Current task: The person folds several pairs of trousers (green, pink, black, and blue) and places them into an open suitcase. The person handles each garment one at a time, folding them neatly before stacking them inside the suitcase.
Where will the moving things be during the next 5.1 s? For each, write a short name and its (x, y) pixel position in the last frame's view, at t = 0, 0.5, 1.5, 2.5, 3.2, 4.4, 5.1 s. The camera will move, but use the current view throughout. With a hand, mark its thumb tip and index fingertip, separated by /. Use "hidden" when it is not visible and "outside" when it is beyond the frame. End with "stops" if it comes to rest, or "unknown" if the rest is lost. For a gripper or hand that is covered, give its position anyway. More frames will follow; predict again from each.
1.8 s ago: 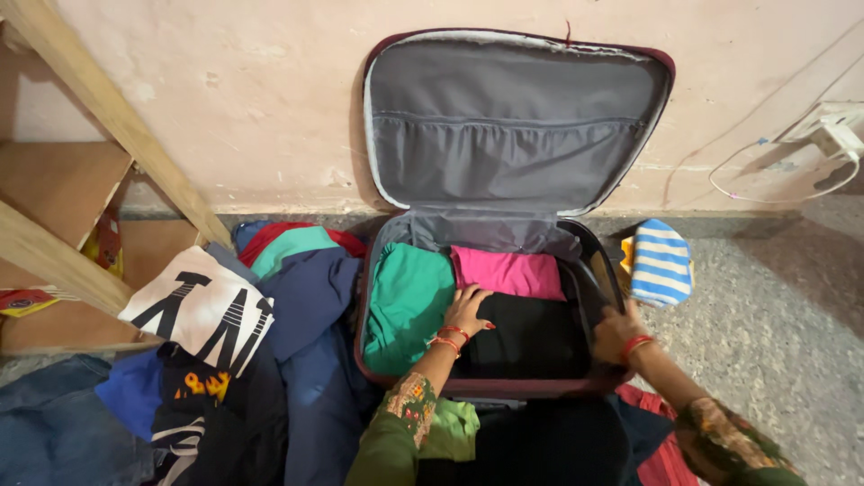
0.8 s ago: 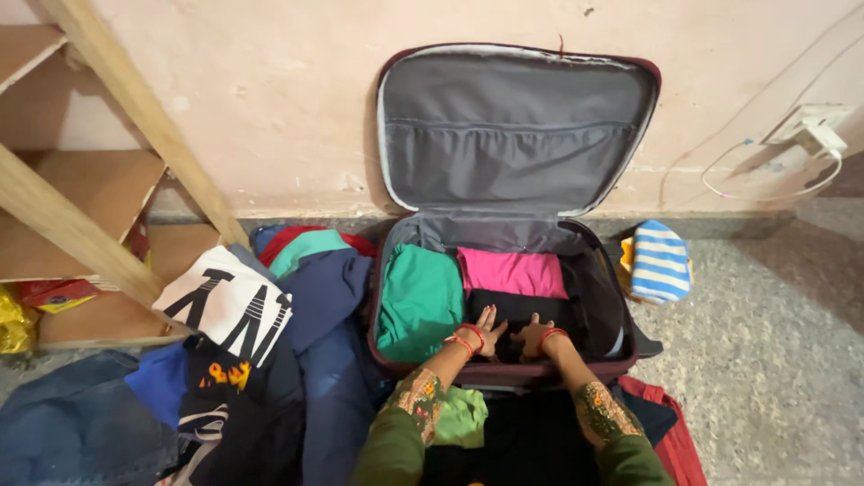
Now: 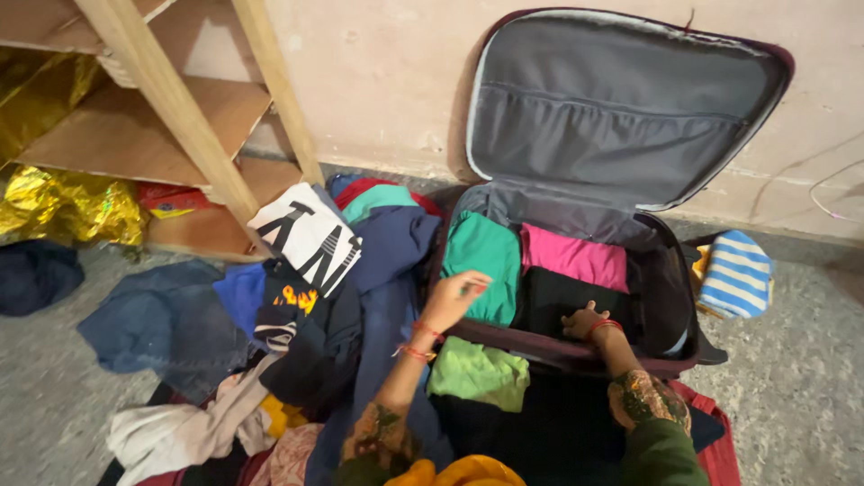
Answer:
navy blue trousers: (393, 243) (393, 243) (383, 167) (396, 272) (412, 249) (500, 363) (561, 300)
left hand: (483, 286)/(486, 280) (410, 272)/(407, 265) (341, 119)/(341, 122) (413, 306)/(415, 284) (472, 242)/(472, 235) (496, 328)/(500, 313) (288, 259)/(274, 246)
right hand: (555, 333)/(553, 320) (552, 314)/(547, 306) (527, 323)/(523, 319) (531, 323)/(528, 318) (545, 318)/(540, 313) (529, 371)/(526, 325) (855, 384)/outside

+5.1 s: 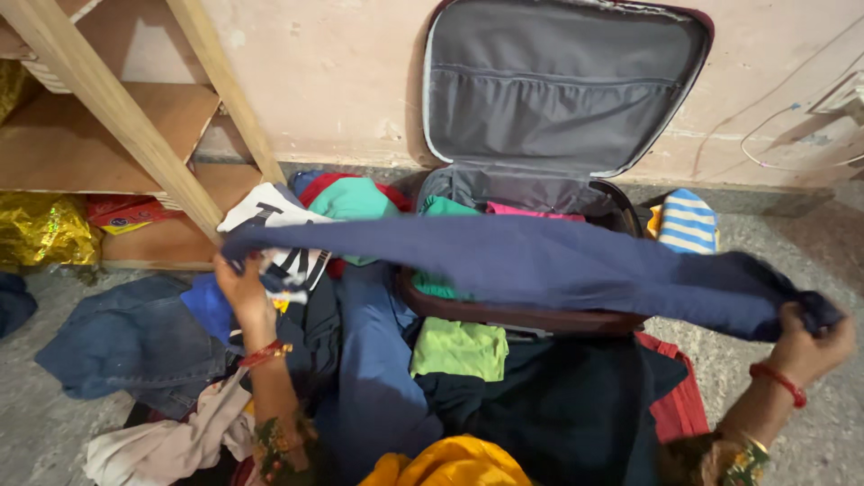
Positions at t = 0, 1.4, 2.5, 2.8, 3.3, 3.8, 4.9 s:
navy blue trousers: (527, 263) (491, 336) (493, 334) (497, 337) (499, 342) (503, 345) (512, 341)
left hand: (255, 252)/(239, 240) (290, 337)/(307, 326) (343, 290)/(316, 265) (437, 283)/(433, 258) (475, 307)/(476, 286) (497, 331)/(500, 302) (469, 317)/(475, 305)
right hand: (785, 308)/(807, 300) (651, 403)/(638, 376) (542, 347)/(538, 327) (694, 397)/(703, 391) (697, 395)/(666, 377) (711, 370)/(706, 357) (713, 325)/(734, 295)

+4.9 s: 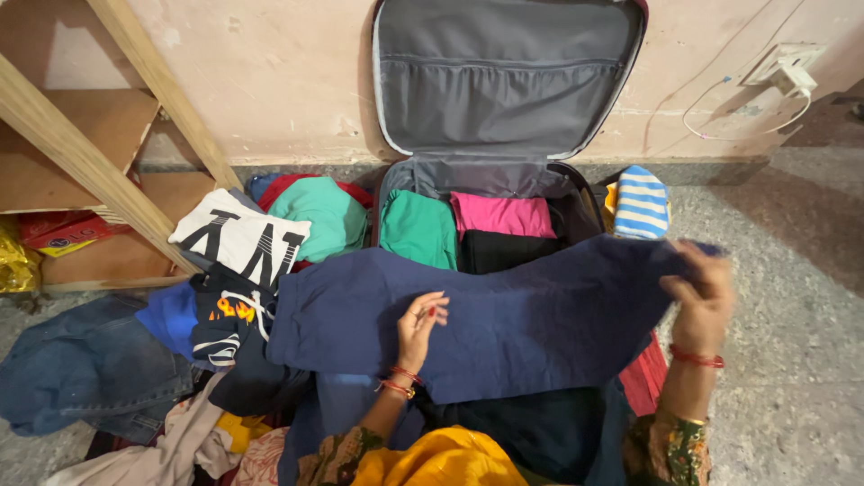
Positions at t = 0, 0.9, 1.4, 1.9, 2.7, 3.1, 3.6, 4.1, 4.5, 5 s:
navy blue trousers: (479, 324) (430, 326) (429, 329) (432, 324) (427, 323) (426, 304) (430, 323) (421, 326) (424, 326) (433, 254)
left hand: (435, 306)/(441, 293) (443, 323)/(435, 300) (425, 300)/(421, 296) (488, 414)/(499, 438) (467, 417)/(470, 434) (521, 419)/(526, 424) (361, 307)/(341, 296) (300, 347)/(304, 352) (286, 311)/(264, 301) (241, 240)/(231, 227)
right hand: (664, 286)/(680, 256) (546, 341)/(558, 311) (553, 331)/(575, 303) (552, 319)/(571, 295) (552, 320)/(571, 296) (560, 314)/(580, 292) (552, 318)/(573, 293) (541, 358)/(558, 318) (581, 331)/(578, 302) (640, 285)/(637, 245)

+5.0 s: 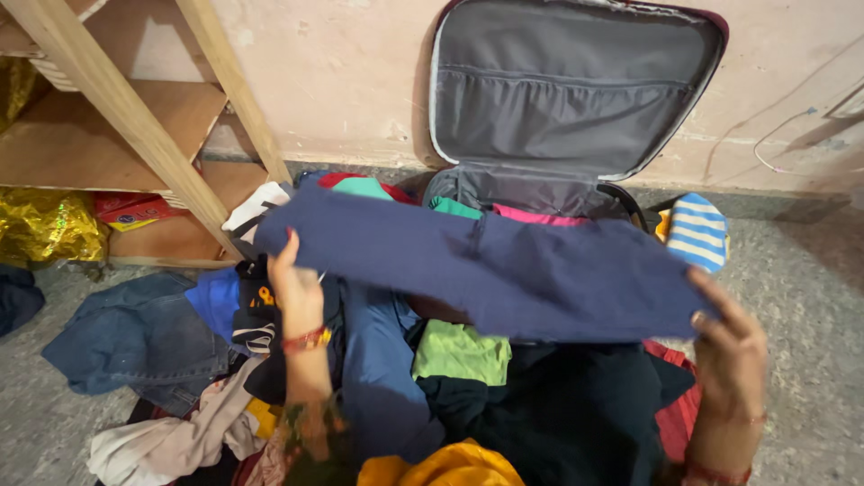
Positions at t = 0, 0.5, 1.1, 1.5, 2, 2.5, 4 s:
navy blue trousers: (479, 267) (468, 340) (466, 317) (468, 294) (459, 292) (455, 289) (500, 335)
left hand: (294, 233)/(286, 219) (327, 338)/(322, 332) (315, 317)/(321, 320) (324, 262)/(329, 261) (364, 271)/(348, 253) (358, 290)/(359, 254) (364, 367)/(375, 333)
right hand: (697, 326)/(697, 283) (620, 397)/(620, 369) (654, 366)/(646, 354) (639, 303)/(627, 297) (585, 311)/(599, 288) (596, 322)/(578, 297) (659, 418)/(639, 365)

